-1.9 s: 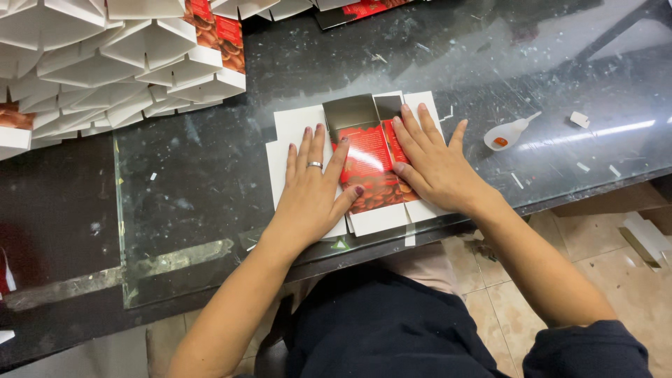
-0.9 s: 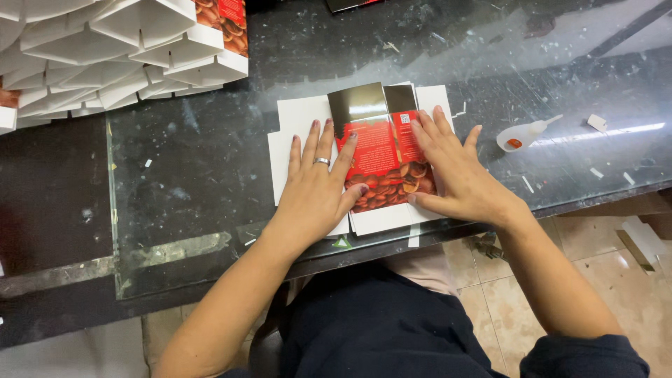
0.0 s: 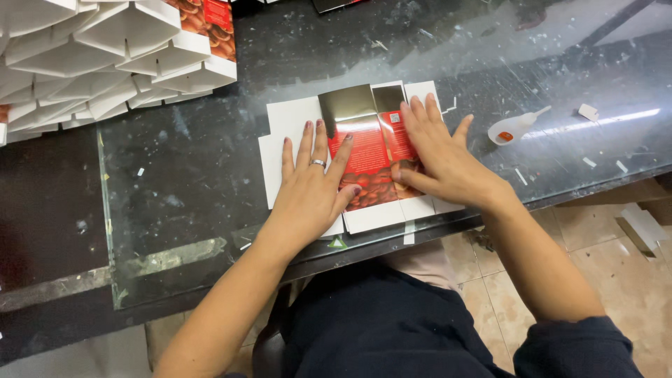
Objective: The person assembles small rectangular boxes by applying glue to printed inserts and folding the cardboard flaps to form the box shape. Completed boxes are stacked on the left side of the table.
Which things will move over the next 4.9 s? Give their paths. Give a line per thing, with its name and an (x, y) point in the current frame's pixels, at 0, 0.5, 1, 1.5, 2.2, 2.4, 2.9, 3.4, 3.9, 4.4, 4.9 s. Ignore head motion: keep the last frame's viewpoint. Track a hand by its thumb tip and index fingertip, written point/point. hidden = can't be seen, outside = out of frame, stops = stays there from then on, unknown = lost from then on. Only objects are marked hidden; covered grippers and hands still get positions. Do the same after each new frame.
red coffee-print cardboard box: (373, 158) (378, 154) (391, 152) (427, 157) (394, 150) (395, 152) (329, 107) hidden hidden hidden hidden
red coffee-print cardboard box: (288, 122) (288, 122) (288, 122) (288, 122) (288, 122) (288, 122) (288, 122) (288, 122) (357, 163) (366, 155) (377, 161)
left hand: (358, 185)/(350, 137) (355, 182)/(338, 129) (361, 194)/(332, 138) (417, 212)/(369, 142) (387, 199)/(347, 146) (389, 198)/(353, 145) (321, 168)/(288, 109) outside (297, 197)/(254, 161) (353, 167)/(372, 138) (368, 186)/(357, 140)
right hand: (397, 175)/(402, 105) (421, 99)/(434, 50) (448, 174)/(446, 117) (452, 218)/(468, 140) (449, 161)/(438, 117) (454, 162)/(436, 119) (463, 177)/(443, 135) (447, 184)/(437, 139) (368, 230)/(359, 181) (374, 225)/(370, 194) (497, 143)/(540, 95)

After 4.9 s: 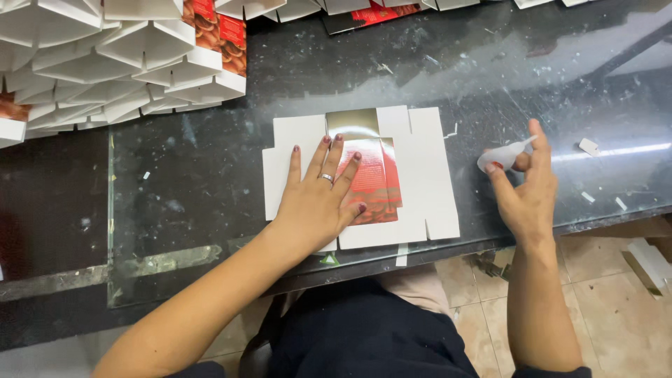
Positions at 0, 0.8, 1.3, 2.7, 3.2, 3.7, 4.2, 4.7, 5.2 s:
small white glue bottle: (502, 156) (430, 147) (428, 153) (441, 222) (440, 222) (431, 176) (487, 145) (495, 156) (495, 156)
left hand: (364, 204)/(357, 158) (348, 202)/(358, 173) (349, 200)/(358, 172) (350, 201)/(360, 169) (351, 201)/(360, 169) (351, 201)/(360, 169) (351, 202)/(358, 173) (357, 210)/(357, 176) (358, 211)/(358, 176)
right hand: (494, 170)/(537, 127) (419, 146)/(421, 134) (417, 152)/(420, 140) (430, 227)/(432, 213) (430, 228)/(432, 214) (422, 179)/(425, 166) (472, 152)/(484, 131) (446, 223)/(458, 196) (409, 214)/(401, 186)

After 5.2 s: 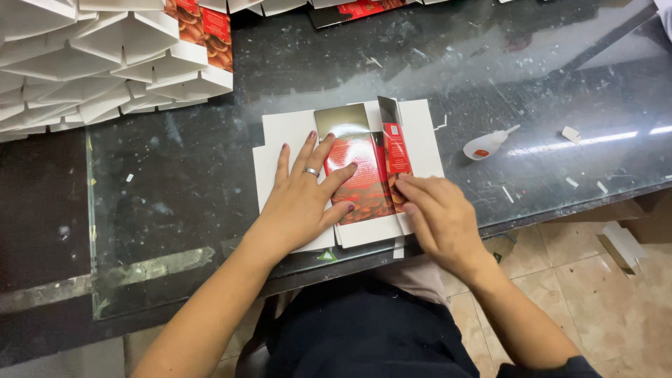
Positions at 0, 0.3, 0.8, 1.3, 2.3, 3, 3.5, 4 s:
red coffee-print cardboard box: (364, 173) (361, 174) (362, 173) (359, 174) (364, 169) (368, 171) (369, 175) (400, 194)
left hand: (354, 206)/(353, 171) (353, 205)/(353, 169) (353, 204)/(352, 166) (353, 204)/(352, 165) (347, 195)/(341, 145) (351, 200)/(343, 144) (350, 196)/(331, 141) (386, 234)/(333, 168)
right hand: (406, 207)/(397, 180) (386, 179)/(381, 133) (380, 182)/(379, 136) (369, 199)/(379, 138) (388, 201)/(385, 135) (388, 189)/(396, 117) (408, 165)/(417, 127) (462, 226)/(452, 147)

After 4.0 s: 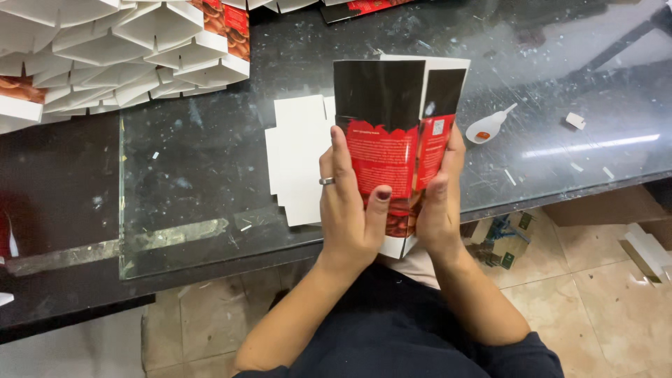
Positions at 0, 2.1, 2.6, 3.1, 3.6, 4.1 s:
red coffee-print cardboard box: (301, 160) (301, 160) (349, 143) (371, 145) (363, 144) (361, 143)
small white glue bottle: (487, 127) (487, 127) (487, 127) (487, 127) (415, 121) (420, 118)
left hand: (381, 188)/(333, 129) outside (335, 173)/(301, 128) (351, 163)/(359, 133) stops
right hand: (448, 177)/(444, 112) (439, 228)/(471, 143) (349, 224)/(350, 169) (475, 154)/(537, 114) (411, 130)/(412, 108) (407, 116)/(409, 106)

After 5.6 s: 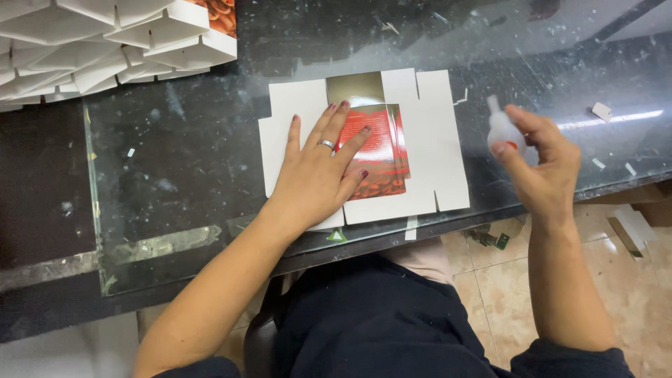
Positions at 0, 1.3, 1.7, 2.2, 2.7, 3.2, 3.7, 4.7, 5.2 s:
red coffee-print cardboard box: (380, 147) (375, 155) (375, 155) (378, 156) (381, 150) (380, 144) (390, 142) outside outside
left hand: (363, 170)/(367, 131) (369, 183)/(366, 137) (369, 182)/(366, 136) (369, 178)/(362, 125) (356, 158)/(338, 104) (362, 166)/(342, 97) (375, 222)/(316, 155) outside outside
right hand: (497, 145)/(505, 120) (403, 153)/(400, 107) (400, 156)/(400, 109) (401, 157)/(401, 108) (421, 156)/(419, 105) (410, 183)/(420, 127) (419, 199)/(478, 126) (428, 219)/(460, 156) (443, 213)/(459, 162)

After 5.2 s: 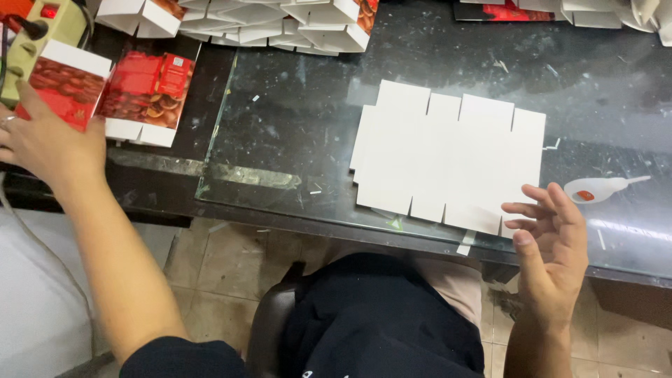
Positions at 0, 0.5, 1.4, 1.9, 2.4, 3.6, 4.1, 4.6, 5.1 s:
red coffee-print cardboard box: (65, 92) (51, 78) outside (582, 201) (585, 208) (523, 231) (569, 218) (136, 121) (199, 282)
right hand: (523, 233)/(556, 190) (540, 236)/(563, 197) (560, 252)/(583, 218) (535, 240)/(577, 194) (580, 243)/(575, 195) (483, 268)/(537, 217) (547, 257)/(616, 209) (510, 250)/(530, 186) (537, 239)/(518, 195)

